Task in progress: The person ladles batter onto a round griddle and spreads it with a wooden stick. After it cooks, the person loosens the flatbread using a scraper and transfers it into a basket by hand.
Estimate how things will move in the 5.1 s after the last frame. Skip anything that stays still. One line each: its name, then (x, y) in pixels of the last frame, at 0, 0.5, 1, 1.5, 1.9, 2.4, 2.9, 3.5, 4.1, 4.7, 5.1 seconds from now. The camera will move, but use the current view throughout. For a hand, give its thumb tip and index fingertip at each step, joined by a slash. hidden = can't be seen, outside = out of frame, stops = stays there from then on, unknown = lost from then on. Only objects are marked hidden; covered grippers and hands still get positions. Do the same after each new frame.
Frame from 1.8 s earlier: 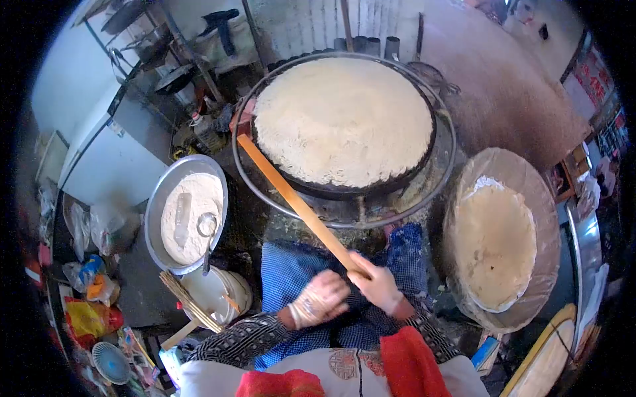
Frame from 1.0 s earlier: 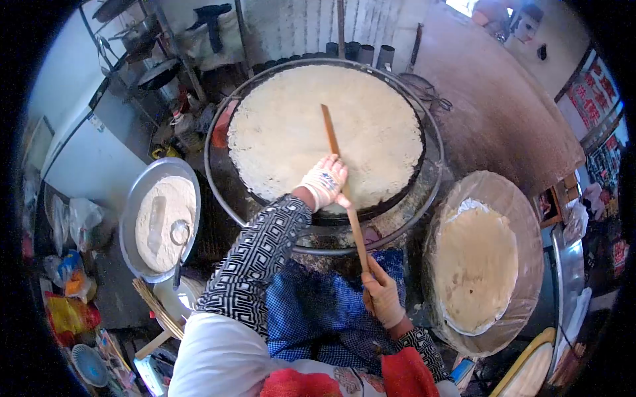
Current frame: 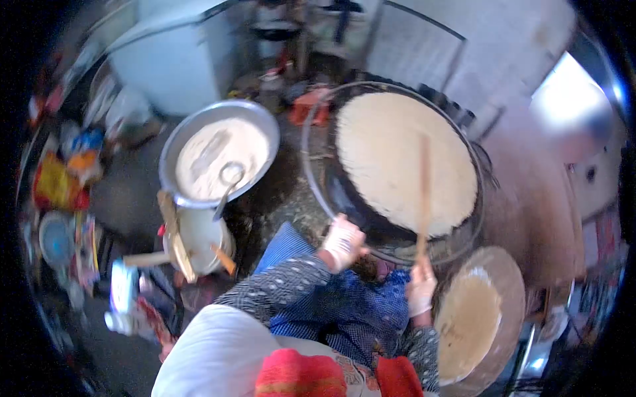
long wooden spreading stick: (424, 203) (270, 293) hidden hidden hidden hidden hidden hidden hidden hidden (194, 267)
blue scraper: outside outside outside outside outside outside outside outside outside outside (404, 296)
left hand: (365, 252)/(350, 245) (368, 318)/(370, 305) (328, 281)/(329, 263) (418, 372)/(416, 368) (418, 357)/(413, 353) (387, 332)/(385, 326) (359, 343)/(360, 336) (535, 356)/(587, 289) (392, 365)/(386, 356) (386, 354)/(379, 345) (370, 345)/(367, 335)
right hand: (416, 267)/(422, 256) (310, 320)/(305, 313) (427, 287)/(458, 259) outside/(440, 383) outside/(471, 388) (496, 385)/(492, 374) (533, 339)/(527, 329) (412, 365)/(407, 362) outside outside (432, 309)/(434, 301)

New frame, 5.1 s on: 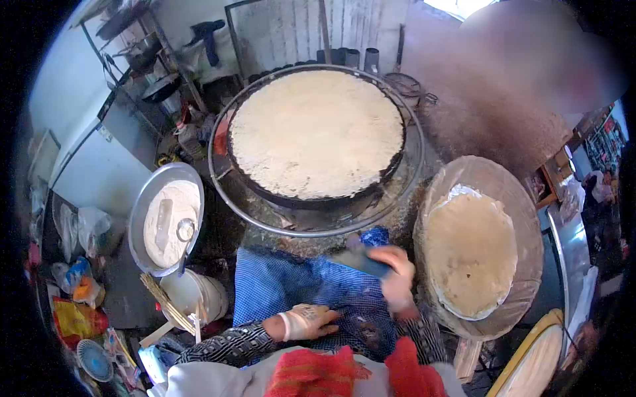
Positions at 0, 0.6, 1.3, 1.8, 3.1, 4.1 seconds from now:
blue scraper: (362, 262) (311, 216) (311, 207) (301, 196) (311, 188) (309, 190)
left hand: (338, 328)/(336, 318) (217, 188)/(222, 173) (320, 288)/(326, 271) (258, 267)/(261, 251) (245, 236)/(238, 218) (301, 236)/(299, 225)
right hand: (382, 267)/(377, 259) (311, 207)/(308, 203) (315, 201)/(311, 196) (314, 189)/(315, 192) (304, 176)/(304, 175) (303, 176)/(304, 173)

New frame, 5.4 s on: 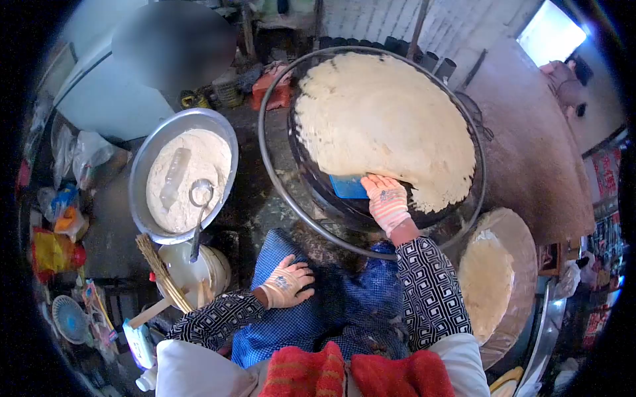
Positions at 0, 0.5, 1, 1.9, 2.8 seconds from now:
blue scraper: (356, 187) (363, 179) (363, 182) (373, 177) (399, 176)
large thin pale flatbread: (384, 127) (394, 126) (400, 136) (416, 143) (430, 158)
round rotating griddle with metal ring: (379, 142) (379, 142) (393, 153) (421, 179) (421, 179)
left hand: (311, 293)/(313, 280) (286, 253)/(286, 236) (291, 213)/(286, 212) (334, 314)/(327, 294) (310, 245)/(315, 225)
right hand: (373, 192)/(364, 181) (375, 187)/(370, 173) (369, 187)/(369, 172) (382, 181)/(380, 172) (394, 180)/(393, 174)

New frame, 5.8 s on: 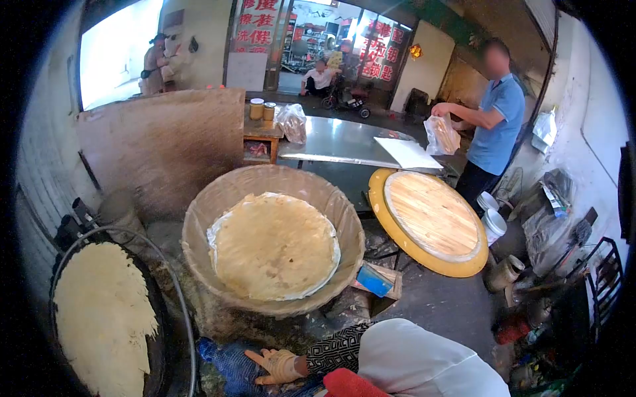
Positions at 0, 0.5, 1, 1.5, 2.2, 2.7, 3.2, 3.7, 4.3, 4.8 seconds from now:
large thin pale flatbread: (104, 318) (104, 318) (104, 318) (104, 318) (95, 326) (106, 343) (108, 345) (95, 343) (111, 333) (144, 309)
round rotating griddle with metal ring: (111, 318) (111, 318) (111, 318) (111, 318) (106, 342) (115, 342) stops

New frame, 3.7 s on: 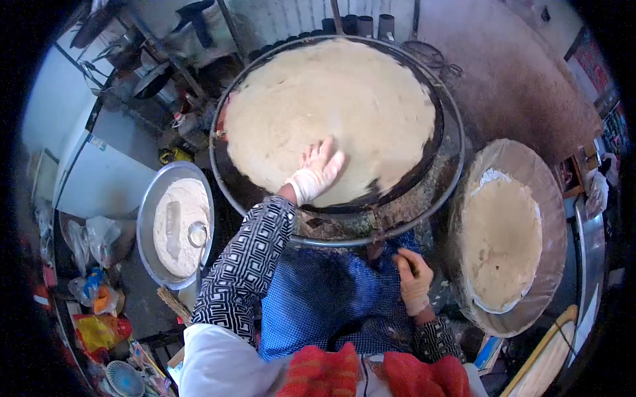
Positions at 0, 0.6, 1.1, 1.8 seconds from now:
large thin pale flatbread: (329, 119) (368, 138) (417, 161) (562, 208)
left hand: (340, 165)/(334, 141) (346, 205)/(345, 186) (293, 244)/(287, 233) (274, 231)/(270, 226)
right hand: (401, 259)/(402, 252) (407, 198)/(405, 197) (495, 188)/(491, 185) (542, 199)/(541, 200)

